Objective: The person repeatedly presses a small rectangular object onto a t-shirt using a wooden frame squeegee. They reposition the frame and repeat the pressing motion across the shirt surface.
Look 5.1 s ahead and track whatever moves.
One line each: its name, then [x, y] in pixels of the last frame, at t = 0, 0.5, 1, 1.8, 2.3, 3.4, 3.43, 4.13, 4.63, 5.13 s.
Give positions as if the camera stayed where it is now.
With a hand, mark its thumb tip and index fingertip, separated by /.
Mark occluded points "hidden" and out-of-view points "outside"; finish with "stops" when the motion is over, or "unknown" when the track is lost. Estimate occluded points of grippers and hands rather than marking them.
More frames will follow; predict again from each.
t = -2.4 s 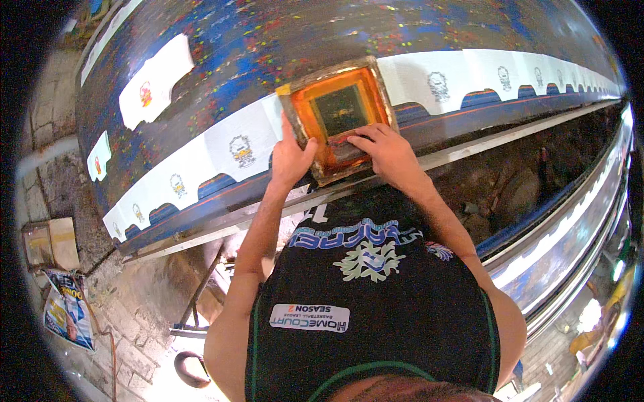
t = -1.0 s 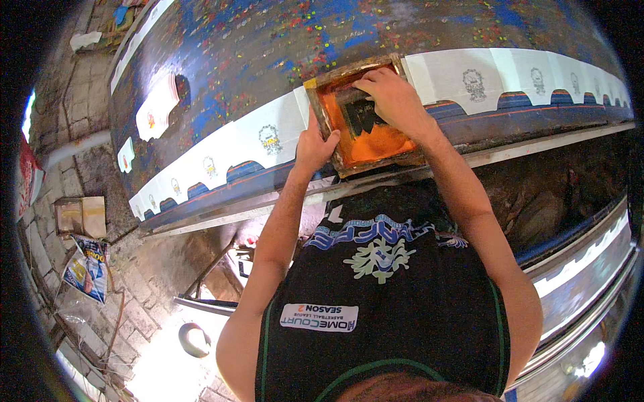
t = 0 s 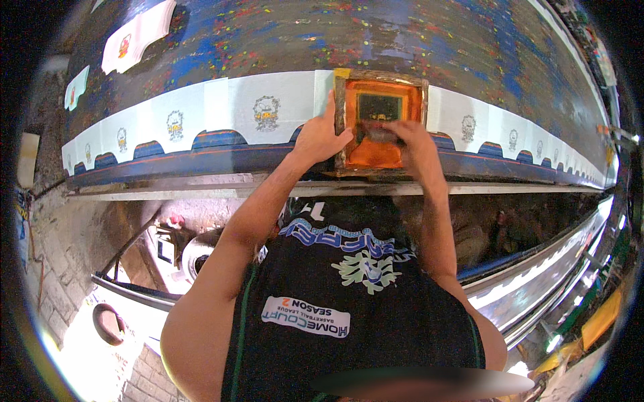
wooden screen printing frame: [380, 121] [374, 122] [446, 126] [442, 128] [440, 128] [453, 133] [453, 132] [486, 137] stops
small rectangular squeegee: [378, 132] [378, 150] [453, 153] [456, 158] [462, 117] [458, 159] [458, 158] [493, 163] [501, 164] [506, 145]
left hand: [350, 131]/[325, 90] [343, 131]/[318, 88] [422, 134]/[404, 93] [422, 136]/[410, 97] [420, 136]/[405, 101] [433, 141]/[411, 106] [433, 141]/[412, 105] [470, 145]/[460, 109] [476, 145]/[469, 112] [477, 145]/[467, 113]
right hand: [399, 145]/[387, 125] [399, 168]/[386, 146] [461, 174]/[460, 152] [462, 174]/[460, 157] [470, 129]/[468, 112] [471, 169]/[465, 152] [471, 171]/[465, 152] [497, 176]/[498, 160] [503, 176]/[506, 161] [511, 153]/[509, 142]

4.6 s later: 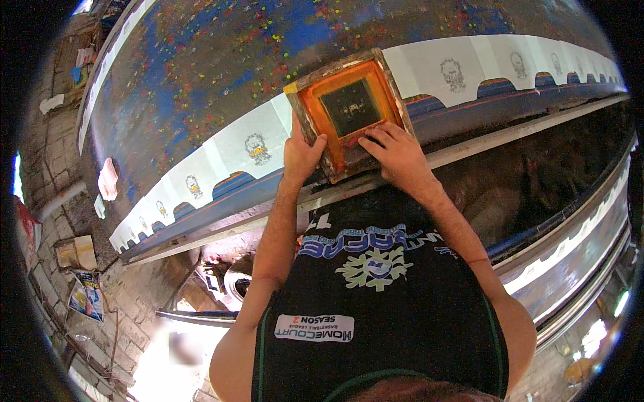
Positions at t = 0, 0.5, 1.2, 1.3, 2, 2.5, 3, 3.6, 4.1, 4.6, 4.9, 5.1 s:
wooden screen printing frame: [351, 113] [351, 113] [356, 113] [357, 114] [359, 113] [404, 92] [433, 85] [432, 85] [437, 83] stops
small rectangular squeegee: [362, 147] [352, 117] [361, 122] [352, 92] [367, 142] [418, 121] [457, 112] [450, 92] [455, 109] [442, 67] [459, 112] [459, 113]
left hand: [324, 137]/[293, 108] [325, 137]/[293, 110] [332, 135]/[297, 107] [333, 135]/[297, 107] [336, 129]/[296, 106] [380, 113]/[338, 81] [411, 103]/[377, 71] [411, 103]/[377, 72] [415, 101]/[381, 72] stops
right hand: [385, 158]/[363, 139] [376, 120]/[356, 109] [385, 123]/[366, 107] [374, 99]/[357, 83] [398, 144]/[375, 128] [441, 138]/[425, 112] [475, 126]/[464, 107] [465, 99]/[454, 83] [470, 113]/[456, 100] [453, 75]/[444, 60] [475, 119]/[460, 103] [477, 121]/[462, 107]

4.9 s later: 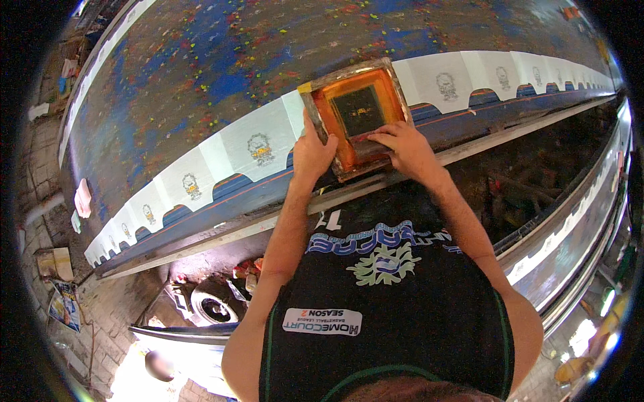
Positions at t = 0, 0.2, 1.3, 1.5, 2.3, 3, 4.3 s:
wooden screen printing frame: [358, 117] [356, 116] [423, 96] [426, 96] [433, 96] [435, 97] [481, 85]
small rectangular squeegee: [371, 145] [370, 146] [446, 122] [448, 124] [445, 124] [447, 92] [504, 104]
left hand: [334, 137]/[301, 109] [331, 138]/[295, 110] [404, 111]/[375, 81] [406, 112]/[374, 83] [410, 103]/[382, 85] [412, 104]/[384, 85] [471, 95]/[448, 67]
right hand: [391, 150]/[372, 136] [392, 152]/[373, 139] [460, 134]/[449, 118] [462, 128]/[450, 113] [461, 130]/[445, 117] [464, 100]/[450, 84] [513, 116]/[508, 100]

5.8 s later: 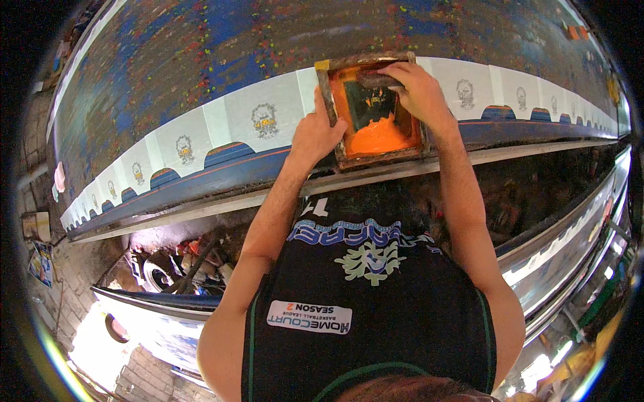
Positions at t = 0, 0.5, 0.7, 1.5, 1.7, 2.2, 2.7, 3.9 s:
wooden screen printing frame: [373, 109] [369, 107] [373, 104] [443, 97] [442, 98] [445, 100] [454, 102] [493, 99]
small rectangular squeegee: [380, 80] [382, 135] [387, 135] [458, 119] [454, 129] [452, 83] [463, 104] [510, 124]
left hand: [342, 121]/[311, 88] [341, 120]/[311, 86] [344, 119]/[314, 83] [423, 107]/[404, 72] [420, 107]/[403, 73] [424, 108]/[400, 76] [432, 110]/[404, 77] [477, 109]/[459, 73]
right hand: [398, 89]/[383, 72] [405, 148]/[388, 129] [409, 148]/[395, 128] [470, 135]/[465, 117] [465, 137]/[460, 123] [466, 91]/[457, 76] [478, 115]/[469, 99] [518, 136]/[514, 121]

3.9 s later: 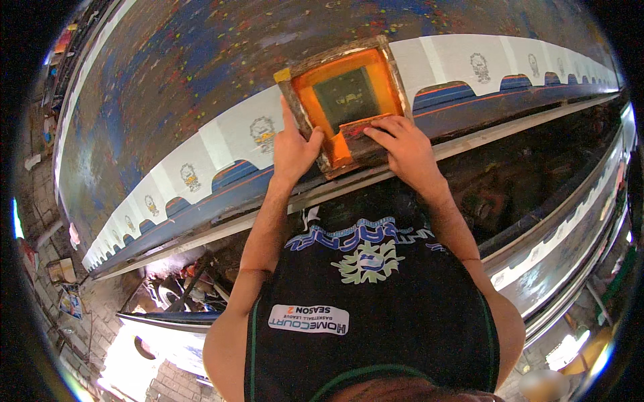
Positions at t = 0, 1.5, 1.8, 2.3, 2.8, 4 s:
wooden screen printing frame: [346, 104] [378, 99] [380, 100] [376, 99] [440, 78] [459, 78]
small rectangular squeegee: [364, 136] [387, 132] [382, 74] [392, 129] [461, 107] [469, 59]
left hand: [317, 131]/[276, 100] [352, 119]/[313, 87] [353, 119]/[314, 87] [350, 121]/[310, 90] [416, 97]/[380, 58] [440, 92]/[409, 58]
right hand: [390, 146]/[369, 129] [412, 132]/[391, 123] [411, 82]/[388, 67] [416, 134]/[397, 121] [478, 118]/[466, 103] [480, 66]/[471, 53]

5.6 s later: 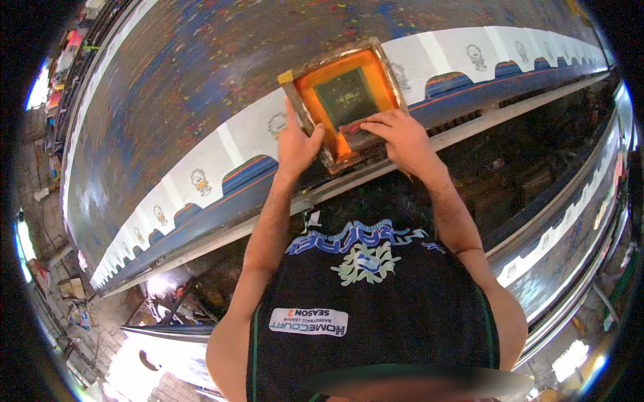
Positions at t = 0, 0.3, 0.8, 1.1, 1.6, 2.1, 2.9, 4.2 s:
wooden screen printing frame: [345, 102] [382, 90] [380, 91] [384, 92] [387, 90] [393, 91] [428, 73] [459, 70]
small rectangular squeegee: [361, 133] [404, 116] [391, 116] [390, 80] [401, 115] [392, 71] [450, 94] [468, 56]
left hand: [315, 128]/[276, 100] [358, 111]/[321, 84] [357, 109]/[322, 82] [358, 110]/[325, 83] [364, 108]/[327, 80] [369, 108]/[331, 82] [409, 91]/[370, 60] [443, 82]/[412, 54]
right hand: [383, 139]/[359, 127] [427, 121]/[408, 108] [414, 119]/[399, 107] [404, 82]/[390, 70] [419, 113]/[401, 107] [415, 72]/[395, 60] [471, 101]/[456, 88] [482, 60]/[469, 50]

